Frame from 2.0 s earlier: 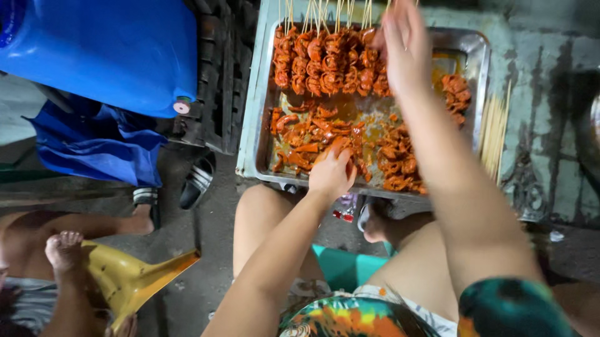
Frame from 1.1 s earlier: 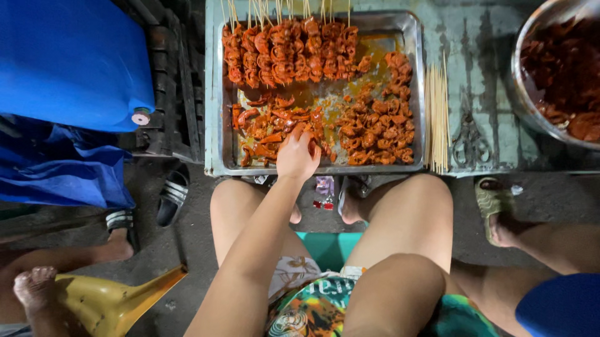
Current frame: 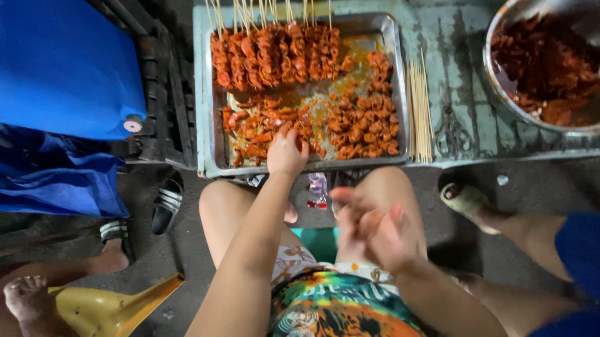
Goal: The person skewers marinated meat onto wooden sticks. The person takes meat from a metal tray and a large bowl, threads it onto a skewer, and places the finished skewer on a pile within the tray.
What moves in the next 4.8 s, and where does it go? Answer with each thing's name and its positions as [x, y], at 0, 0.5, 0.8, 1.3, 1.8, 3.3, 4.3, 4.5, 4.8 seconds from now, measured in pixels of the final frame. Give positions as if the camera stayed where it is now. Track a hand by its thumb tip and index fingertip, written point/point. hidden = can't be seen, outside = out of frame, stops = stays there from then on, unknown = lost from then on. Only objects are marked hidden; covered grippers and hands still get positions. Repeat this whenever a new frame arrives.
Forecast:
wooden skewer: hidden hidden hidden hidden [415, 127] [370, 113] [373, 109] stops
pile of marinated meat strips: [264, 128] [264, 128] [264, 128] [264, 128] [264, 128] [289, 126] stops
left hand: [306, 141]/[297, 131] [309, 139]/[301, 130] [311, 137]/[302, 131] [309, 137]/[301, 132] [308, 138]/[300, 129] [284, 112]/[281, 104] [264, 149]/[264, 139] [268, 138]/[268, 130] [302, 139]/[299, 109]
right hand: [402, 207]/[339, 196] [420, 115]/[430, 108] [422, 114]/[426, 115] [439, 107]/[438, 102] [407, 149]/[405, 143] [373, 144]/[373, 143] stops

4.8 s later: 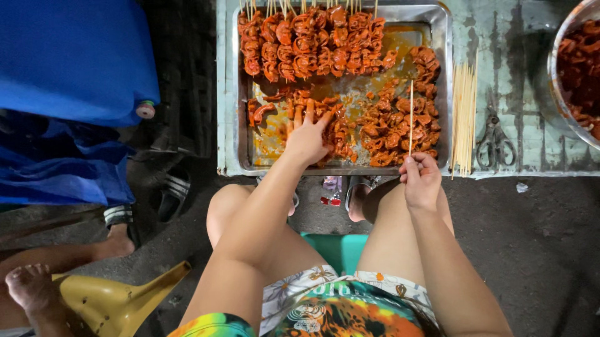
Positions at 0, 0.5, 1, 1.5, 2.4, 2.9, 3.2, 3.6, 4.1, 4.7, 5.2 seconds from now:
wooden skewer: [412, 120] [411, 121] [419, 121] [592, 188] [543, 176] [537, 203] [534, 220] [485, 249] [462, 231] [473, 228] [450, 220]
large round metal bowl: [581, 73] [581, 73] [581, 73] [581, 73] outside [594, 90] [594, 108] [518, 113] [485, 109] [513, 105] [481, 98]
pile of marinated meat strips: [314, 128] [306, 132] [308, 128] [307, 125] [310, 118] [313, 121] [300, 134] stops
handful of marinated meat: hidden hidden hidden hidden hidden hidden hidden [513, 64] [450, 80] [352, 97] [275, 119]
left hand: [328, 144]/[327, 111] [301, 126]/[301, 115] [310, 132]/[303, 116] [333, 146]/[334, 128] [334, 138]/[335, 126] [337, 133]/[339, 117] [435, 136]/[460, 108] [477, 106]/[559, 62] [431, 97]/[431, 94] [339, 116]/[333, 108] [350, 115]/[355, 90]
right hand: [408, 154]/[408, 153] [407, 155]/[407, 154] [413, 157]/[412, 156] [595, 163]/[574, 161] [576, 153]/[571, 148] [568, 163]/[569, 163] [566, 199]/[568, 198] [514, 215]/[509, 204] [488, 201]/[489, 199] [502, 204]/[501, 201] [480, 193]/[481, 191]

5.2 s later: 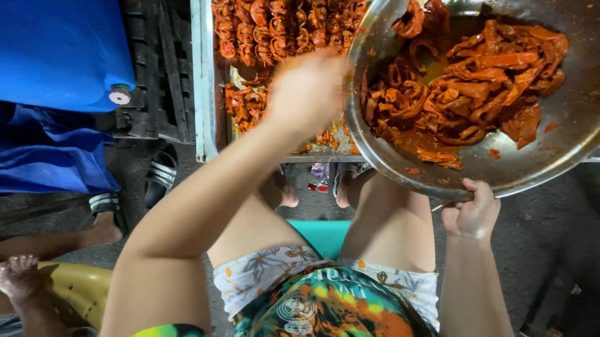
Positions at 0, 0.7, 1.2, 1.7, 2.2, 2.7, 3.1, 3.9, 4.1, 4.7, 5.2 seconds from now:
wooden skewer: [439, 207] [416, 206] [472, 198] [525, 191] [542, 171] [458, 109] [357, 35] [329, 83] [328, 86] [332, 89] [403, 56]
large round metal bowl: [476, 80] [450, 83] [470, 82] [560, 90] [568, 80] [517, 90] stops
handful of marinated meat: [483, 75] [440, 92] [437, 65] [298, 101] [272, 101] [269, 91] hidden hidden hidden hidden hidden
thin marinated meat strip: hidden hidden hidden hidden hidden hidden hidden [293, 54] [293, 59] [307, 60] [383, 24]
left hand: [335, 98]/[340, 70] [411, 104]/[422, 101] [409, 75]/[438, 31] [294, 123]/[298, 93] [272, 116]/[267, 101] [258, 103]/[258, 84] [284, 92]/[287, 89] [291, 62]/[296, 57] [295, 66]/[297, 56] [304, 75]/[308, 47] [346, 77]/[347, 65]
right hand: [471, 180]/[471, 178] [442, 181]/[445, 170] [456, 177]/[459, 180] [564, 174]/[561, 175] [598, 147]/[575, 141] [473, 165]/[461, 161] [361, 80]/[346, 77] [360, 116]/[349, 96] [357, 117]/[347, 98] [356, 114]/[347, 97] [419, 98]/[419, 78]

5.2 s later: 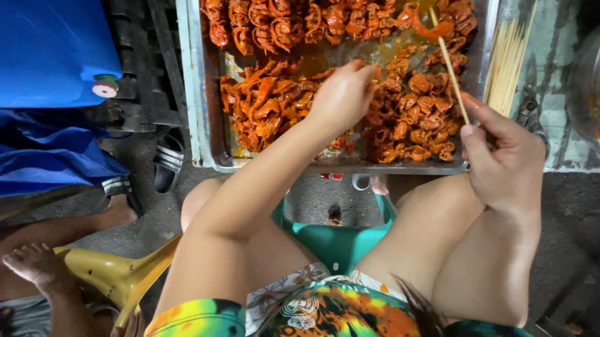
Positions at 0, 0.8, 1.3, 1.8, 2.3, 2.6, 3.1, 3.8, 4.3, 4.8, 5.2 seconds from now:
wooden skewer: [451, 71] [486, 72] [505, 71] [522, 71] [524, 75] [514, 72] [497, 70] [511, 68] [520, 76] [415, 95] [399, 102]
thin marinated meat strip: [429, 26] [461, 18] [458, 17] hidden hidden hidden [449, 31] hidden hidden [385, 72] [371, 80]
curled marinated meat piece: hidden hidden hidden hidden hidden hidden hidden hidden [447, 91] [354, 59] [352, 57]
left hand: [372, 82]/[375, 65] [411, 75]/[418, 78] [413, 81]/[418, 74] [436, 91]/[450, 81] [426, 76]/[425, 72] [437, 108]/[447, 91] [403, 74]/[410, 66] [410, 120]/[420, 105] [440, 91]/[444, 86] [344, 58]/[345, 48] [346, 59]/[348, 45]
right hand: [465, 129]/[468, 103] [492, 120]/[498, 89] [501, 112]/[504, 91] [515, 106]/[517, 86] [518, 109]/[522, 88] [509, 108]/[510, 88] [502, 112]/[500, 96] [506, 110]/[510, 90] [515, 112]/[523, 91] [452, 139]/[446, 119] [436, 139]/[428, 122]

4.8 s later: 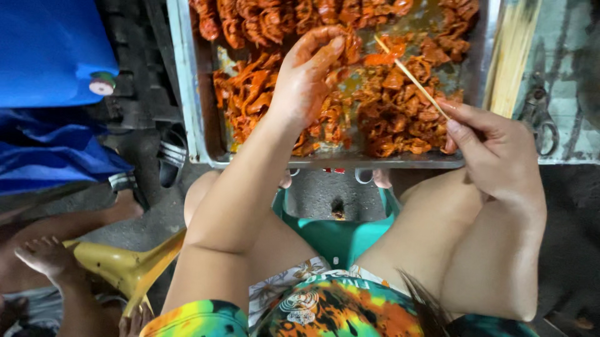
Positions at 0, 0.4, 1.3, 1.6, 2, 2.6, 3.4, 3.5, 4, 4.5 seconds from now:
wooden skewer: [414, 81] [398, 88] [395, 74] [388, 78] [382, 80] [388, 81] [385, 83] [383, 84] [385, 88] [378, 71]
thin marinated meat strip: [382, 57] [368, 66] [372, 51] [367, 53] [361, 54] [366, 59] [359, 61] [358, 61] [371, 70] [382, 78]
curled marinated meat piece: [350, 44] [346, 41] [364, 42] [331, 26] [319, 23] [332, 30] [352, 50] [351, 52] [374, 69] [375, 70]
left hand: [339, 43]/[340, 32] [339, 44]/[342, 29] [339, 54]/[336, 33] [325, 36]/[324, 20] [319, 32]/[312, 22] [326, 42]/[333, 38] [335, 59]/[348, 31] [334, 62]/[350, 31] [356, 89]/[390, 53] [378, 78]/[374, 48]
right hand: [454, 126]/[447, 106] [437, 127]/[428, 109] [428, 122]/[424, 102] [420, 125]/[416, 103] [412, 126]/[408, 105] [422, 122]/[419, 103] [421, 124]/[417, 103] [420, 124]/[415, 103] [416, 123]/[414, 110] [404, 115]/[402, 111]

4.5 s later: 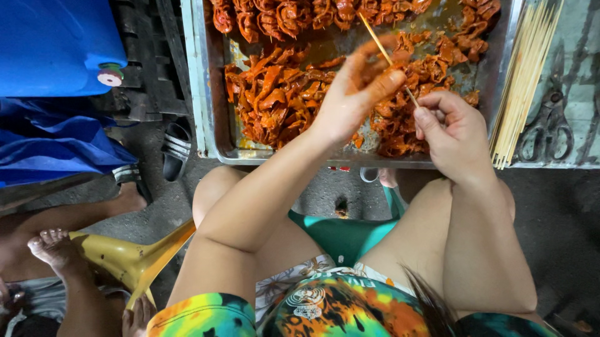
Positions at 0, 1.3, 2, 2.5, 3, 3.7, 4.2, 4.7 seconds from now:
wooden skewer: [394, 67] [404, 59] [403, 62] [384, 81] [383, 83] [384, 85] [402, 81] [533, 71]
thin marinated meat strip: [397, 75] [416, 80] [416, 83] [403, 99] [403, 102] [402, 104] [418, 99] [532, 72]
curled marinated meat piece: [392, 66] [410, 72] [411, 75] [395, 92] [395, 96] [395, 97] [412, 92] [531, 63]
thin marinated meat strip: hidden [343, 87] [341, 78] [335, 51] [333, 34] [335, 37] [405, 83] [531, 54]
left hand: [395, 74]/[393, 43] [335, 115]/[343, 108] [331, 84]/[328, 73] [320, 46]/[331, 38] [322, 44]/[325, 26] [333, 50]/[333, 31] [360, 75]/[362, 40] [428, 66]/[443, 50]
right hand: [418, 112]/[416, 109] [429, 101]/[427, 101] [431, 107]/[431, 104] [424, 118]/[421, 115] [425, 119]/[422, 115] [423, 120]/[422, 115] [440, 118]/[438, 111] [539, 97]/[538, 95]

